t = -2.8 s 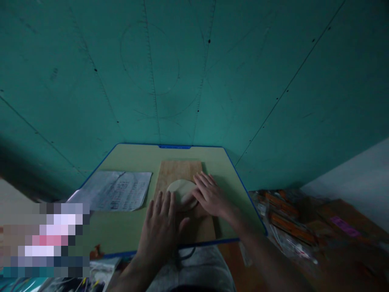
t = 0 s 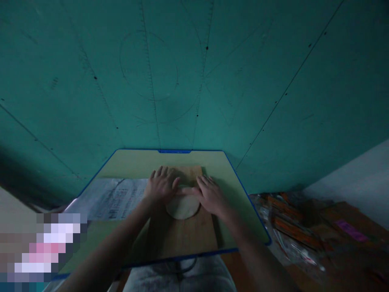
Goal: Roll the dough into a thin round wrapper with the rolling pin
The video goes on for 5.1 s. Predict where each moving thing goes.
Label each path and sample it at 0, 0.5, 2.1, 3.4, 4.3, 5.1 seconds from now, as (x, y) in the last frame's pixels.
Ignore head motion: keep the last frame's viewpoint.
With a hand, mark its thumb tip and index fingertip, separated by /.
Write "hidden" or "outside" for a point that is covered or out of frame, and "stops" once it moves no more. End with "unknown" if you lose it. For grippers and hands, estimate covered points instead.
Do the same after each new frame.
wooden rolling pin: (184, 191) (184, 201) (195, 206) (197, 200) (177, 201) (174, 191)
left hand: (178, 179)/(174, 173) (172, 193)/(172, 183) unknown
right hand: (193, 190)/(195, 179) (189, 223)/(192, 198) (183, 233)/(182, 210) (193, 174)/(187, 174) (182, 181)/(181, 171) (179, 177)/(183, 168)

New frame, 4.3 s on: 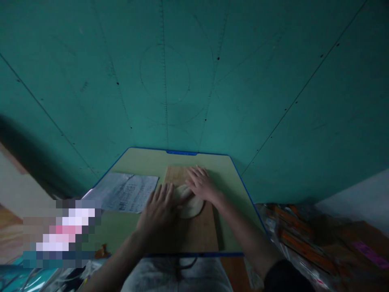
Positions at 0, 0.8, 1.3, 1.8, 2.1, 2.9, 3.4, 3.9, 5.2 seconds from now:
wooden rolling pin: (181, 200) (180, 190) (186, 201) (183, 203) (184, 192) (185, 187) (186, 197) (178, 206) (177, 202)
left hand: (178, 204)/(176, 188) (171, 184)/(170, 178) (181, 207)/(171, 188) (177, 207)/(167, 188) (179, 186)/(172, 176) (181, 172)/(176, 168) (182, 192)/(180, 182) (174, 202)/(176, 187) (192, 180)/(193, 175)
right hand: (187, 181)/(187, 171) (185, 177)/(189, 169) (193, 202)/(197, 184) (194, 217)/(197, 195) (190, 191)/(195, 178) (193, 183)/(198, 177) (192, 197)/(197, 184) (183, 233)/(182, 205) (158, 248)/(161, 220)

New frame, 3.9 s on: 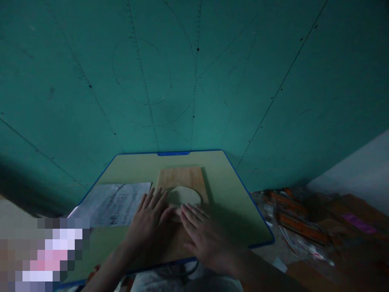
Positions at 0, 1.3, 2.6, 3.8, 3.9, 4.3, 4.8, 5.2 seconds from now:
wooden rolling pin: (174, 211) (173, 206) (192, 202) (183, 215) (183, 217) (180, 207) (187, 194) (186, 207)
left hand: (170, 206)/(171, 190) (187, 181)/(188, 175) (199, 186)/(196, 175) unknown
right hand: (182, 238)/(178, 209) (156, 259)/(157, 228) (206, 251)/(196, 238) (214, 199)/(208, 192) (210, 193)/(203, 186) (192, 197)/(190, 192) (199, 183)/(199, 177) (195, 214)/(198, 196)

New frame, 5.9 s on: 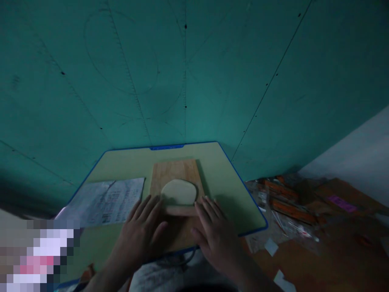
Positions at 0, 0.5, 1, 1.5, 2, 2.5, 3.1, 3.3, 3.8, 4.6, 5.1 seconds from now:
wooden rolling pin: (177, 211) (179, 201) (177, 208) (185, 181) (179, 197) (182, 189) (164, 187) (165, 197) (167, 184) (175, 182) (175, 192)
left hand: (164, 223)/(165, 200) (170, 206)/(165, 184) (169, 218)/(162, 192) (179, 160)/(175, 156) (170, 196)/(168, 179) (174, 184)/(171, 174) (153, 190)/(151, 182) (163, 208)/(158, 192) (160, 179)/(152, 172) (170, 174)/(168, 172) (170, 198)/(166, 181)
right hand: (193, 228)/(194, 203) (188, 204)/(195, 183) (190, 220)/(194, 195) (195, 164)/(201, 160) (188, 202)/(190, 185) (191, 178)/(193, 172) (164, 164)/(168, 161) (172, 177)/(173, 171) (171, 170)/(175, 163) (182, 177)/(184, 165) (185, 200)/(185, 180)

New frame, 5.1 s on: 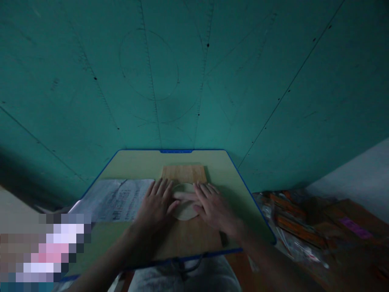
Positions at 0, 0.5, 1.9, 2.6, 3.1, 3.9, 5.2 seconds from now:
wooden rolling pin: (183, 196) (184, 201) (197, 188) (210, 205) (223, 224) (198, 211) (188, 206)
left hand: (178, 202)/(175, 184) (174, 201)/(176, 186) (186, 173)/(187, 176) (213, 190)/(215, 171) (219, 241)/(223, 212) (183, 251)/(200, 218) (188, 249)/(197, 218)
right hand: (192, 206)/(193, 186) (190, 230)/(191, 202) (208, 198)/(205, 193) (208, 247)/(192, 233) (227, 199)/(220, 201) (190, 179)/(188, 179) (177, 175)/(173, 175)

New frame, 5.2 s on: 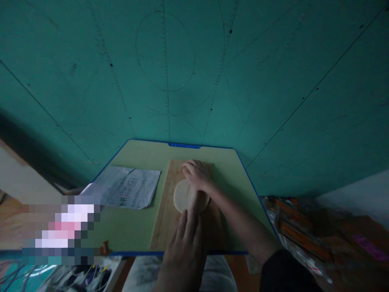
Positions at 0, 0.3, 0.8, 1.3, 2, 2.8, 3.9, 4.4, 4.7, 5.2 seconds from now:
wooden rolling pin: (193, 200) (187, 204) (184, 201) (187, 182) (188, 187) (188, 197) (204, 207) (202, 216) (188, 192) (190, 205)
left hand: (190, 243)/(202, 214) (167, 239)/(187, 211) (179, 219)/(178, 199) (178, 166)/(173, 162) (180, 176)/(174, 166) (183, 177)/(184, 171) (225, 190)/(223, 174) (222, 193)/(218, 177) (205, 182)/(204, 170) (214, 212)/(209, 187)
right hand: (183, 168)/(180, 168) (193, 171)/(188, 171) (191, 184)/(189, 181) (194, 164)/(195, 164) (197, 176)/(198, 168) (191, 228)/(188, 200) (183, 245)/(178, 218) (182, 260)/(174, 232) (224, 229)/(212, 219) (216, 194)/(209, 184)

